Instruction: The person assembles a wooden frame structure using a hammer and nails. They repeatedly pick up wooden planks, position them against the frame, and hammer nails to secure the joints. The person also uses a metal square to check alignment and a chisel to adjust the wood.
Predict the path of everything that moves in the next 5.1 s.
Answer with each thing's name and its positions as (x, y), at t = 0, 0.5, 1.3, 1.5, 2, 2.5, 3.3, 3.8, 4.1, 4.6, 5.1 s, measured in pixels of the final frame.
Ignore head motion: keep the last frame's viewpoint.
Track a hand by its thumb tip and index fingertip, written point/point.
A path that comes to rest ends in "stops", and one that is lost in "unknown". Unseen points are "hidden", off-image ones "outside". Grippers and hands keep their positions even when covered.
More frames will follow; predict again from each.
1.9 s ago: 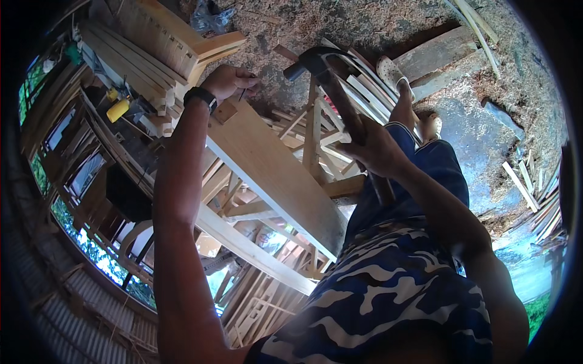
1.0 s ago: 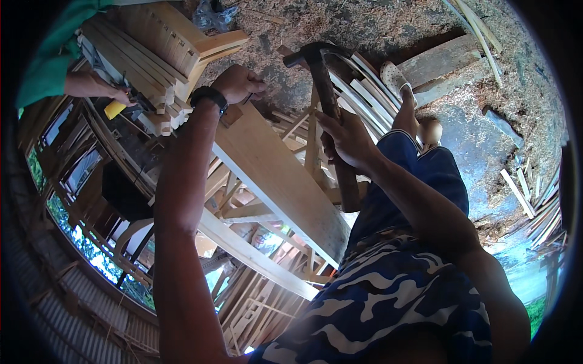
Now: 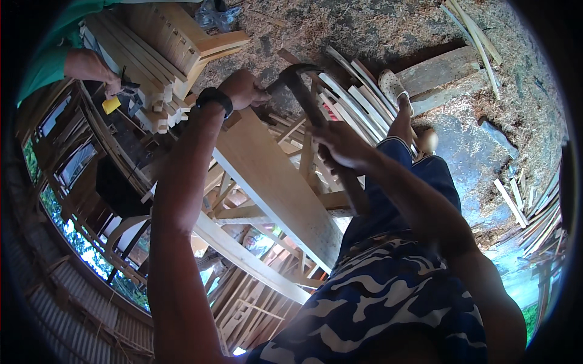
claw hammer: (314, 116) (336, 112) (420, 85) (313, 127) (303, 131) (306, 134) (418, 75) (415, 74) (296, 131) (290, 127) (290, 134)
left hand: (265, 96)/(262, 97) (261, 98)/(255, 96) (208, 126)/(210, 126) (209, 125)/(210, 127) (210, 123)/(211, 123) (209, 125)/(210, 125) (211, 125)/(211, 124) (211, 125)/(212, 125) (209, 121)/(209, 119) stops
right hand: (314, 125)/(319, 142) (335, 121)/(340, 138) (412, 74)/(397, 80) (309, 135)/(315, 151) (297, 141)/(298, 151) (405, 96)/(387, 107) (411, 75)/(399, 86) (397, 85)/(386, 92) (297, 148)/(297, 152) (290, 144)/(294, 153) (289, 150)/(294, 161)

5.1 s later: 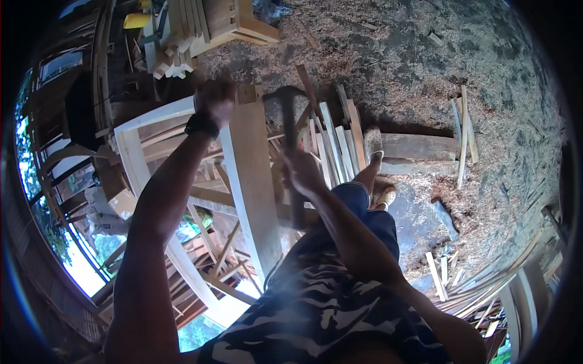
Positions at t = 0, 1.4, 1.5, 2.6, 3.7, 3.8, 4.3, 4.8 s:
claw hammer: (291, 138) hidden hidden outside outside outside hidden hidden
left hand: (228, 90)/(228, 86) (331, 99)/(334, 92) (328, 95)/(330, 88) (274, 42)/(283, 47) outside outside unknown
right hand: (283, 151)/(281, 162) (488, 104)/(500, 112) (486, 96)/(498, 105) outside outside outside outside outside

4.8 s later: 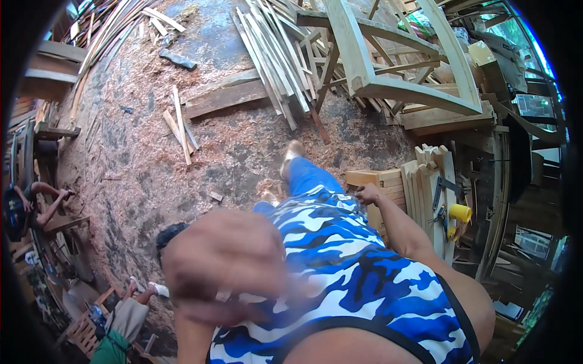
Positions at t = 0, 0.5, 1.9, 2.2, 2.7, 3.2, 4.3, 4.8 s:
short tan wooden strip: (319, 54) (319, 54) (319, 54) (289, 41) (279, 30) outside (489, 71) (483, 84)
left hand: (281, 299)/(313, 277) (259, 159)/(256, 155) (314, 125)/(314, 120) (308, 128)/(309, 122) (305, 134)/(304, 130) (252, 182)/(253, 180) (258, 167)/(257, 163) (262, 164)/(258, 163)
right hand: (355, 194)/(356, 193) (289, 116)/(291, 119) (302, 96)/(306, 94) (303, 96)/(306, 95) (295, 97)/(299, 98) (284, 97)/(288, 91) (450, 88)/(452, 88) (454, 87)/(457, 96)

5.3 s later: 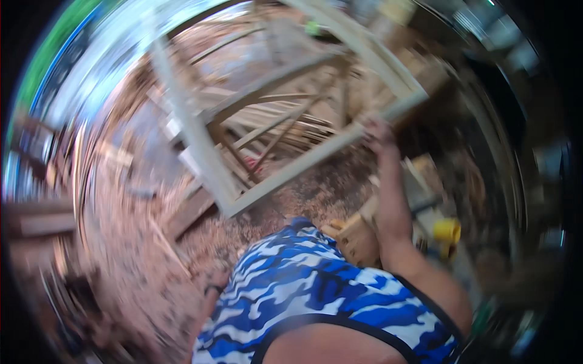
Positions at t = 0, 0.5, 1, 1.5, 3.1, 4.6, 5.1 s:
short tan wooden strip: (306, 112) (227, 157) (199, 216) (200, 172) (204, 138) stops
long grey weathered wooden strip: (198, 164) (198, 164) (198, 164) (198, 164) (198, 164) (212, 198) (166, 166)
left hand: (230, 267)/(227, 267) (221, 220)/(227, 217) (191, 214)/(193, 214) (196, 175)/(197, 176) (232, 169)/(233, 168) (198, 181)/(200, 180) (135, 129)/(134, 132)
right hand: (369, 122)/(366, 118) (261, 207)/(263, 199) (200, 143)/(204, 126) (186, 104)/(200, 82) (199, 109)/(212, 87) (188, 104)/(191, 84) (172, 161)/(169, 138)

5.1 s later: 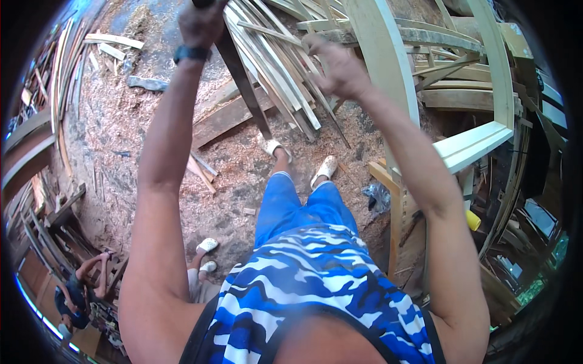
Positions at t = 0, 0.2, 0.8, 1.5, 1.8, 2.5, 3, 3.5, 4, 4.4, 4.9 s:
long grey weathered wooden strip: (235, 66) (239, 53) (488, 63) (505, 80) (505, 95) (503, 100) (512, 109) (517, 118) (519, 124) stops
left hand: outside/(214, 3) outside (287, 145)/(279, 136) (295, 183)/(289, 184) (303, 192)/(296, 187) (282, 176)/(276, 171) (269, 176)/(265, 170) (283, 173)/(276, 167) (302, 178)/(297, 176) (298, 180)/(291, 178) (305, 180)/(297, 180)
right hand: (307, 78)/(309, 36) (291, 167)/(300, 114) (455, 149)/(463, 142) (482, 114)/(488, 118) (483, 130)/(486, 127) (482, 132)/(482, 130) (482, 138)/(483, 137) (485, 145)/(487, 142) (484, 151)/(484, 148) stops

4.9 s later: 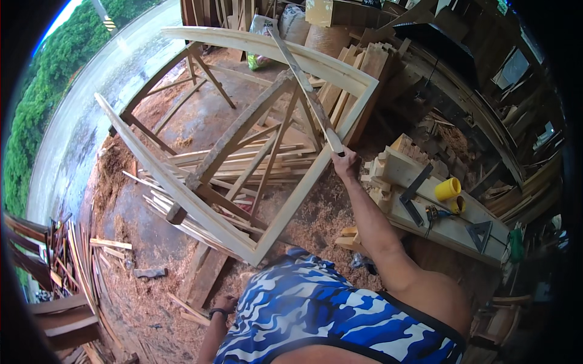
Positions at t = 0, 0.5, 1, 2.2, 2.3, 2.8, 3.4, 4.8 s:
long grey weathered wooden strip: (307, 86) (292, 106) (223, 132) hidden hidden hidden hidden hidden
pale wooden strip: hidden hidden hidden (220, 231) (219, 231) (200, 235) (187, 230) (208, 218)
left hand: (238, 297)/(236, 300) (244, 298)/(243, 302) (247, 297)/(248, 302) (240, 239)/(244, 244) (240, 239)/(243, 244) (219, 250)/(225, 253) (212, 248)/(211, 254) (247, 260)/(249, 263)
right hand: (332, 151)/(337, 147) (327, 152)/(350, 132) (194, 204)/(190, 178) (198, 168)/(188, 161) (199, 169)/(189, 161) (184, 184)/(186, 161) (182, 183)/(181, 164) (194, 167)/(187, 155)

